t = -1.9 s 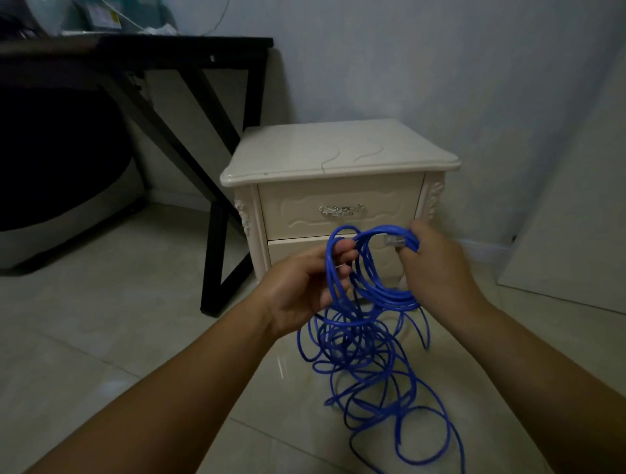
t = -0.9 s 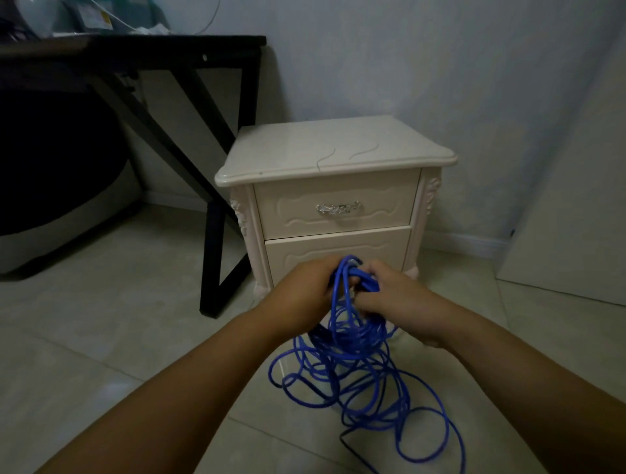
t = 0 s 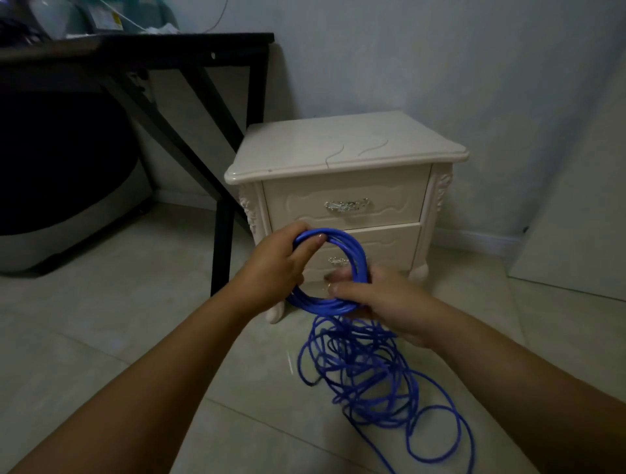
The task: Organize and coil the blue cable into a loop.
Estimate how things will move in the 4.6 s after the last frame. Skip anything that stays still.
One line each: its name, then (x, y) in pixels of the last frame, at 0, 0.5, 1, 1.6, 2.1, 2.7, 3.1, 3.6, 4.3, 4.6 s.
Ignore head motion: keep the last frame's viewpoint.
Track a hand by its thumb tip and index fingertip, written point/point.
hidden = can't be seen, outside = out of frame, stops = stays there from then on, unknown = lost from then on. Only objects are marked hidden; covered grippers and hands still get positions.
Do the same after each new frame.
blue network cable: (354, 330) (353, 338) (355, 331) (362, 351) (368, 330) (366, 324) (362, 334) (365, 332) (367, 338) (365, 339)
left hand: (321, 235)/(323, 244) (332, 250)/(333, 278) (310, 216)/(307, 248) (359, 260)/(357, 285) (322, 218)/(316, 250) (331, 227)/(341, 262) (343, 233)/(337, 268) (332, 223)/(337, 253) (341, 237)/(340, 275) (344, 240)/(345, 271)
right hand: (325, 287)/(325, 280) (321, 271)/(317, 273) (330, 273)/(335, 283) (341, 281)/(339, 288) (334, 289)/(342, 289) (352, 263)/(353, 271) (343, 272)/(345, 284) (333, 290)/(337, 273) (346, 265)/(340, 269) (327, 272)/(330, 272)

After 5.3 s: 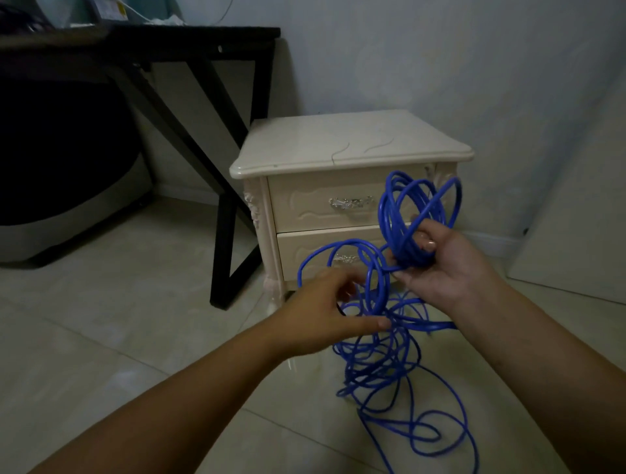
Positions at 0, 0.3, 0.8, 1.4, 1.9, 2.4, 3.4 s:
left hand: (391, 315)/(381, 282) (387, 287)/(385, 285) (368, 295)/(359, 218) (352, 261)/(348, 269) (363, 265)/(374, 271) (341, 251)/(352, 270) (351, 268)/(374, 234)
right hand: (405, 221)/(427, 234) (407, 216)/(427, 228) (399, 222)/(417, 232) (412, 220)/(435, 231) (422, 215)/(441, 228) (459, 197)/(473, 206) (432, 228)/(426, 247)

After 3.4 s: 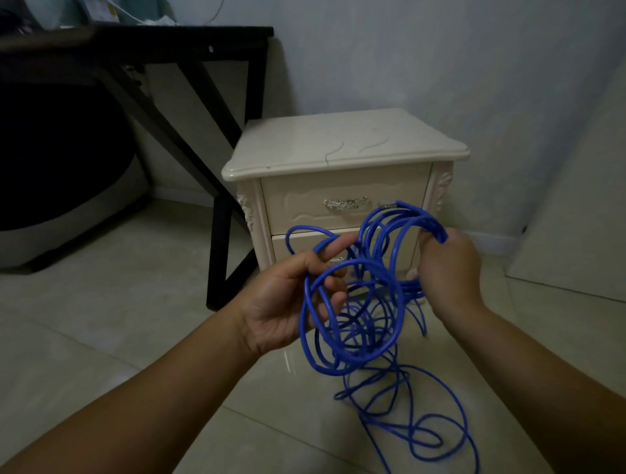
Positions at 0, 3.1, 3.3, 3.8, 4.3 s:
blue network cable: (377, 308) (359, 343) (353, 322) (354, 327) (364, 339)
left hand: (341, 273)/(365, 237) (341, 300)/(349, 293) (293, 266)/(302, 269) (311, 246)/(319, 247) (366, 260)/(359, 275)
right hand: (426, 230)/(421, 249) (357, 289)/(354, 295) (402, 285)/(406, 302) (323, 265)/(324, 278) (343, 270)/(343, 278)

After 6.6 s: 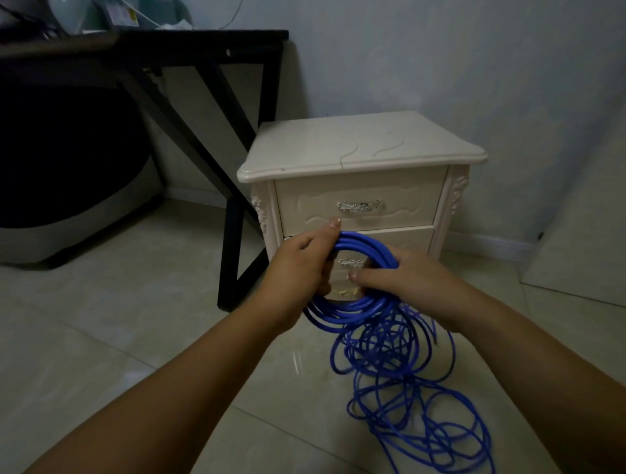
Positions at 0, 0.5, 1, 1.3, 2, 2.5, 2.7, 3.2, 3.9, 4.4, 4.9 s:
blue network cable: (377, 332) (381, 323) (386, 338) (380, 319) (379, 331) (376, 319) (371, 313) (380, 319) (375, 316) (379, 327) (374, 326)
left hand: (333, 219)/(337, 251) (327, 221)/(354, 247) (378, 258)/(365, 263) (337, 222)/(339, 239) (373, 277)/(363, 255) (326, 221)/(335, 237) (310, 213)/(320, 233) (352, 236)/(354, 247) (317, 212)/(326, 240) (351, 263)/(358, 249) (324, 247)/(335, 245)
right hand: (347, 276)/(359, 285) (370, 251)/(373, 275) (373, 262)/(371, 267) (356, 253)/(362, 250) (360, 268)/(358, 274) (357, 253)/(347, 253) (407, 216)/(352, 231) (379, 261)/(379, 271) (349, 261)/(355, 270) (364, 264)/(368, 269) (345, 275)/(351, 267)

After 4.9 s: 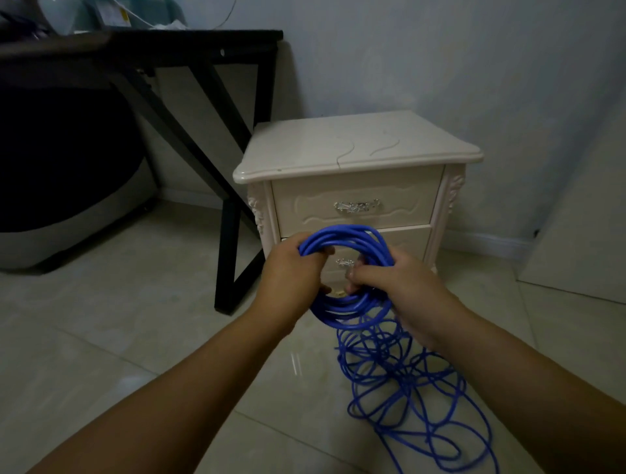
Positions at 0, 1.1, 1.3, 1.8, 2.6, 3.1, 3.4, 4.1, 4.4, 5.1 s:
blue network cable: (374, 327) (368, 337) (368, 331) (375, 328) (393, 314) (385, 317) (371, 348) (354, 322) (357, 310) (361, 306)
left hand: (323, 248)/(333, 246) (337, 270)/(337, 271) (333, 259)/(333, 257) (355, 249)/(349, 256) (340, 251)/(346, 267) (358, 267)/(359, 227) (392, 310)/(382, 255) (320, 246)/(322, 237) (321, 228)/(326, 221) (314, 211)/(332, 228)
right hand: (344, 276)/(350, 268) (338, 268)/(338, 272) (370, 236)/(348, 272) (364, 257)/(374, 266) (425, 226)/(438, 230) (412, 251)/(398, 247) (362, 293)/(351, 287) (391, 282)/(392, 289) (382, 232)/(369, 252) (349, 244)/(352, 255)

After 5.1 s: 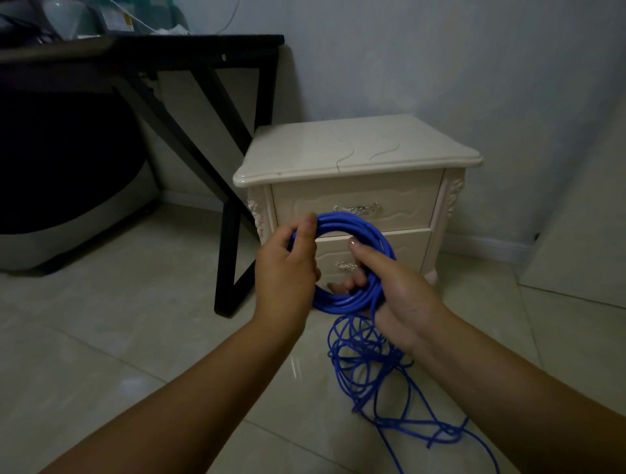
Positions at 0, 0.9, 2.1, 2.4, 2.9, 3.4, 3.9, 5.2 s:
blue network cable: (360, 311) (357, 314) (356, 314) (361, 310) (359, 346) (352, 318) (356, 336) (340, 307)
left hand: (313, 216)/(331, 233) (323, 256)/(317, 247) (313, 254)/(321, 253) (339, 258)/(342, 253) (344, 298)/(356, 278) (310, 253)/(318, 239) (336, 280)/(334, 258) (288, 235)/(295, 224)
right hand: (347, 248)/(351, 260) (336, 280)/(346, 275) (343, 255)/(339, 251) (354, 257)/(357, 255) (344, 290)/(331, 270) (335, 282)/(339, 274) (352, 287)/(343, 282) (377, 214)/(357, 234)

